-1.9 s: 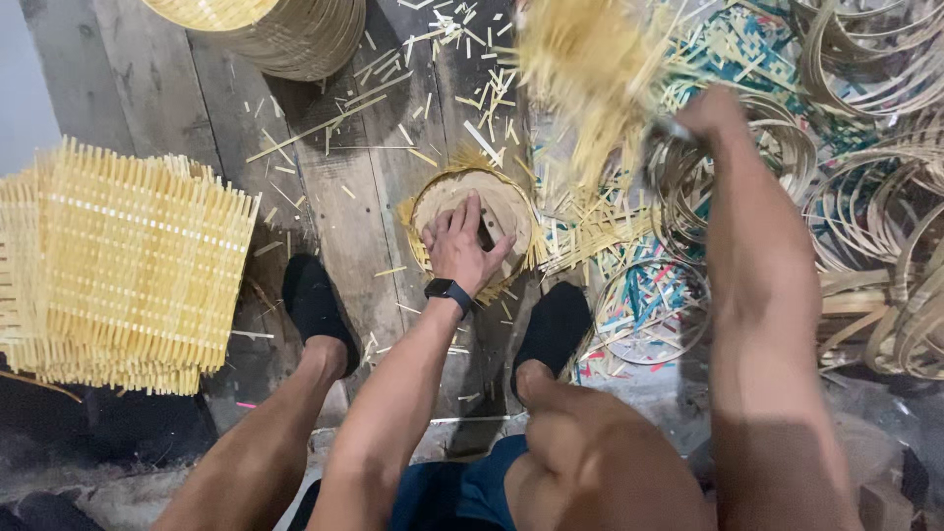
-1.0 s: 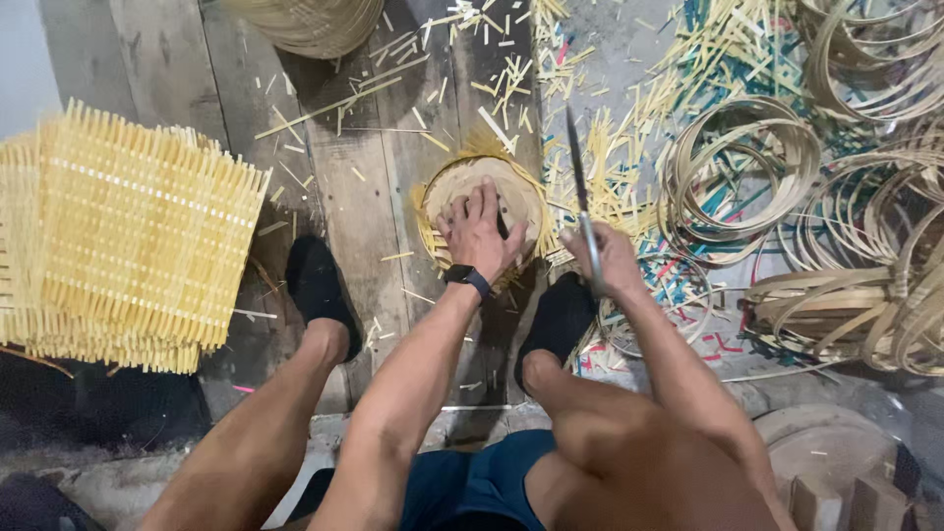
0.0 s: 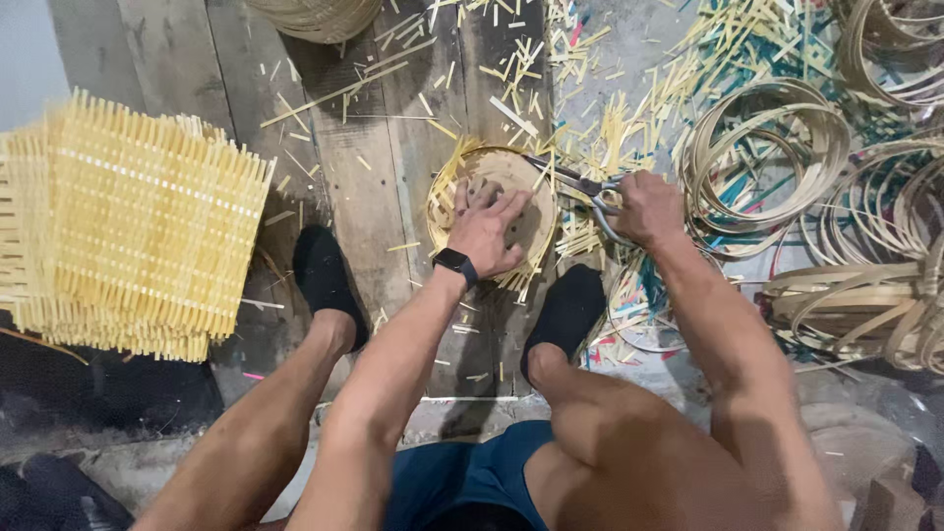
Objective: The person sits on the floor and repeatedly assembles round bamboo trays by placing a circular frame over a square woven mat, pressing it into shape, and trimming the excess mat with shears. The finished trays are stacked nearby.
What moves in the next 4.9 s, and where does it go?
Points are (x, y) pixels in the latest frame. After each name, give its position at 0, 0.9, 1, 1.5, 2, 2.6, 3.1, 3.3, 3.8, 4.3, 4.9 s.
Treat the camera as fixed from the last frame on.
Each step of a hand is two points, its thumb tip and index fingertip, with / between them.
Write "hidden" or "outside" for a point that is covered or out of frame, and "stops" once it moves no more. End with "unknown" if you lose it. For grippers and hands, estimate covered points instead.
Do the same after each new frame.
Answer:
large metal shears: (590, 189) (583, 179) (583, 182) (563, 169) (555, 173) (571, 180) (582, 184) (563, 174) (564, 175) (568, 181) (579, 164)
bunch of woven bamboo offcuts: hidden hidden hidden hidden (516, 162) (560, 174) (579, 192) (564, 185) (571, 174) (574, 175) (593, 153)
left hand: (516, 252)/(525, 191) (523, 232)/(466, 173) (524, 235)/(469, 171) (517, 253)/(489, 171) (496, 266)/(505, 185) (524, 234)/(505, 197) (515, 251)/(518, 214) (507, 252)/(519, 214) (522, 229)/(485, 173) (512, 248)/(510, 182) (490, 263)/(531, 206)
right hand: (596, 208)/(621, 189) (598, 197)/(620, 185) (593, 198)/(621, 180) (576, 194)/(608, 170) (575, 188)/(597, 174) (587, 194)/(599, 187) (596, 202)/(616, 181) (574, 182)/(591, 162) (571, 194)/(596, 164) (587, 199)/(608, 168) (599, 183)/(624, 174)

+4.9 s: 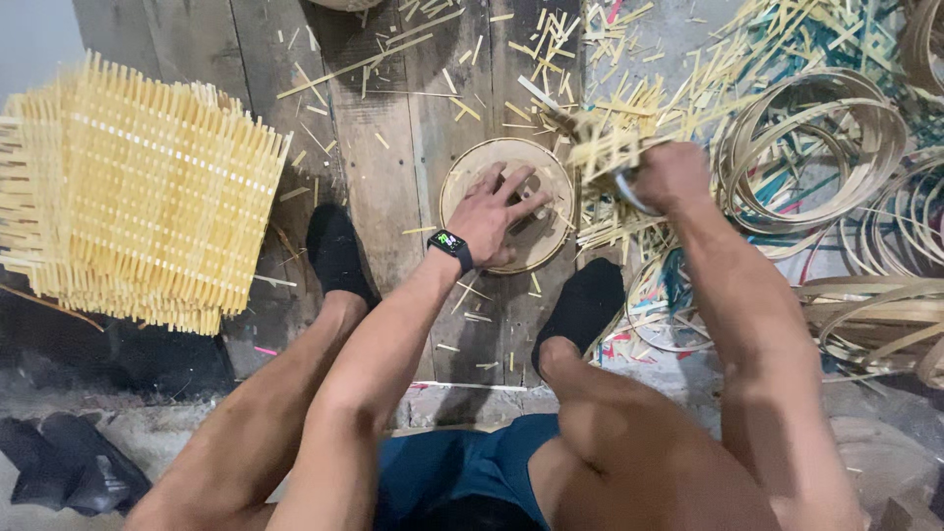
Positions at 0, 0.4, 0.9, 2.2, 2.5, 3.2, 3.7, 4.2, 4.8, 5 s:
large metal shears: (602, 153) (668, 147) (665, 133) stops
round wooden mold with block base: (507, 205) (508, 205) (518, 215) (515, 177) (525, 180) (597, 186) (638, 167) stops
round woven bamboo tray: (507, 205) (508, 205) (518, 215) (515, 177) (511, 165) (474, 175) (456, 172) outside outside outside
left hand: (502, 253)/(549, 196) (491, 152)/(483, 142) (511, 152)/(506, 144) (486, 229)/(492, 232) (463, 212)/(464, 202) (412, 137)/(418, 151) (511, 222)/(507, 192) outside outside outside
right hand: (620, 173)/(646, 165) (638, 181)/(697, 162) (572, 189)/(581, 195) (561, 216)/(557, 214) (559, 215)/(596, 170) (624, 214)/(612, 179) (611, 182)/(693, 130) (616, 186)/(693, 128) (616, 183)/(690, 123) (617, 181)/(691, 121)

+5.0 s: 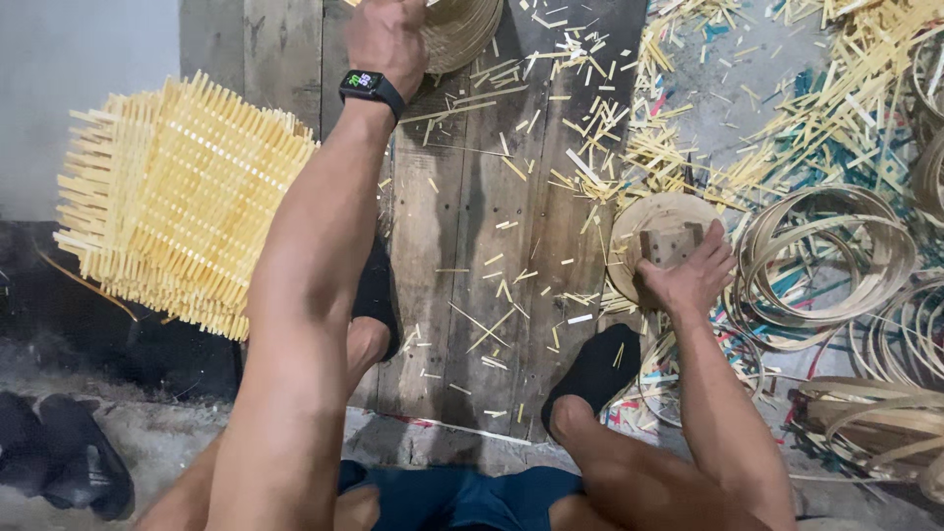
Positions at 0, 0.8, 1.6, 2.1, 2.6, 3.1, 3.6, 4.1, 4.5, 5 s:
round wooden mold with block base: (665, 251) (534, 223) hidden hidden hidden hidden hidden hidden hidden hidden
square woven bamboo mat: (229, 193) (229, 193) (531, 247) (537, 238) (538, 233) (549, 239) stops
thin bamboo hoop: hidden hidden hidden hidden hidden (857, 274) (874, 272) (885, 293) (788, 308) (597, 252)
left hand: (405, 21)/(416, 7) (465, 205)/(448, 185) (531, 323)/(545, 304) (464, 230)/(458, 222) (452, 234)/(435, 218) (414, 212)/(374, 192) (421, 213)/(388, 190) (455, 211)/(434, 187) (557, 201)/(576, 201) (498, 186)/(515, 211)
right hand: (644, 263)/(719, 221) (594, 237)/(578, 249) (616, 247)/(604, 235) (589, 248)/(601, 239) (731, 242)/(759, 244) (804, 263)/(820, 257) (807, 270)/(825, 269) (807, 286)/(813, 290) (739, 363)/(722, 357) (708, 190)/(674, 208)

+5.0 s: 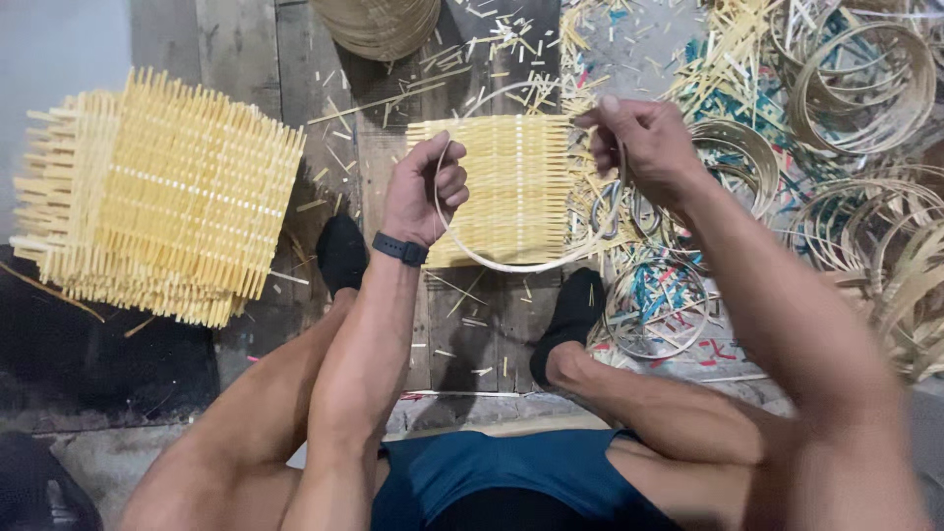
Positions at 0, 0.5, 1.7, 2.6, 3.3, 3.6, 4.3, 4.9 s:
thin bamboo hoop: (529, 177) (510, 168) (486, 186) (489, 193) (499, 198) stops
left hand: (439, 135)/(457, 155) (428, 127)/(421, 162) (426, 191)/(418, 185) (426, 197)/(417, 191) (480, 140)/(477, 139) stops
right hand: (603, 102)/(582, 129) (595, 104)/(595, 149) (548, 177)/(554, 172) (550, 188)/(556, 181) (463, 267)/(461, 225) (470, 270)/(464, 222) (467, 268)/(462, 224) (473, 256)/(463, 214)

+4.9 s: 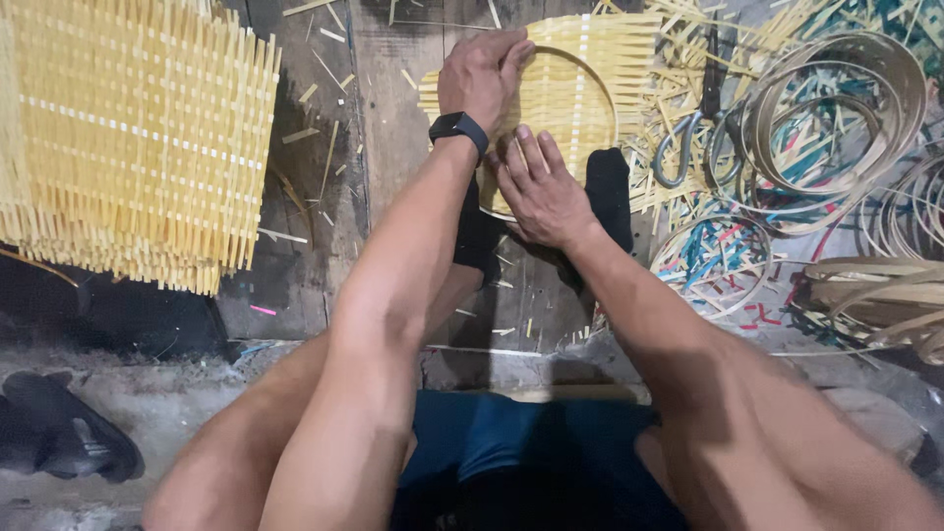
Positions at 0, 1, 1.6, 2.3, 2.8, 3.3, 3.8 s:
square woven bamboo mat: (541, 118) (534, 139) (527, 144) (527, 143) (503, 140) (528, 152) (536, 148)
thin bamboo hoop: (538, 133) (534, 139) (527, 145) (527, 143) (503, 140) (528, 152) (536, 151)
left hand: (525, 46)/(518, 36) (526, 43)/(507, 59) (521, 49)/(498, 67) (456, 107)/(453, 124) (484, 88)/(469, 59) (512, 227)/(523, 208) (431, 183)/(431, 156)
right hand: (504, 203)/(495, 150) (567, 52)/(564, 56) (582, 63)/(581, 99) (465, 62)/(509, 54) (617, 51)/(634, 34) (653, 197)/(655, 181) (503, 178)/(561, 90)

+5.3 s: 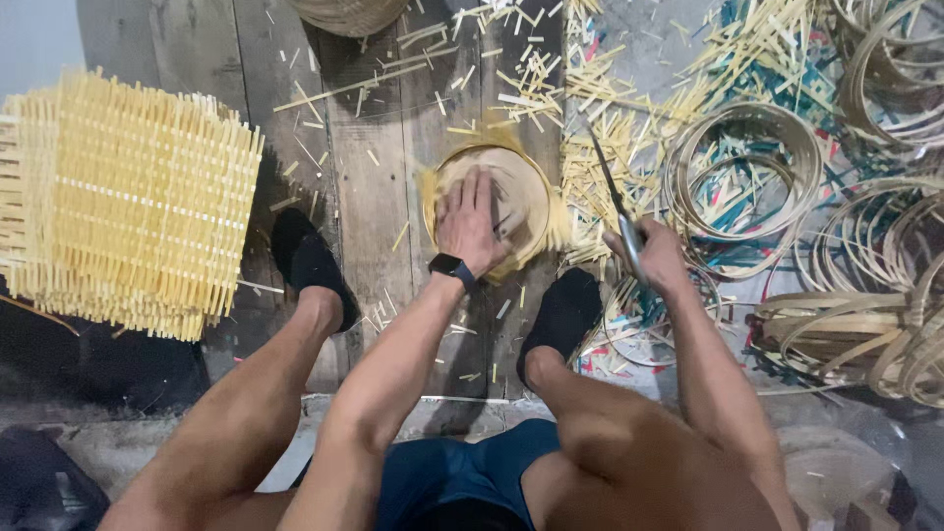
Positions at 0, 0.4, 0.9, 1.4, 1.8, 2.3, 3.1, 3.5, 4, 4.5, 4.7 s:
large metal shears: (621, 211) (563, 234) (576, 200) (584, 196) (576, 191) (582, 189) (575, 187) (566, 182) (564, 177) (578, 188) (571, 182)
round wooden mold with block base: (493, 204) (495, 209) (502, 209) (499, 214) (495, 217) (502, 214) (498, 220) (498, 223) (495, 208) (495, 214) (501, 216)
square woven bamboo mat: (491, 204) (490, 208) (499, 208) (497, 216) (494, 219) (498, 214) (495, 220) (496, 222) (495, 207) (495, 214) (501, 216)
left hand: (505, 241)/(475, 173) (510, 242)/(485, 169) (511, 251)/(505, 177) (507, 243)/(514, 179) (500, 248)/(514, 187) (539, 222)/(490, 178) (524, 249)/(523, 195) (515, 261)/(533, 214) (528, 224)/(462, 177) (519, 254)/(487, 172) (519, 263)/(505, 178)
right hand: (605, 238)/(630, 247) (546, 247)/(553, 270) (589, 225)/(611, 206) (602, 211)/(624, 205) (594, 210)/(615, 199) (603, 218)/(623, 213) (605, 211)/(622, 202) (592, 194)/(610, 181) (581, 202)/(607, 188) stops

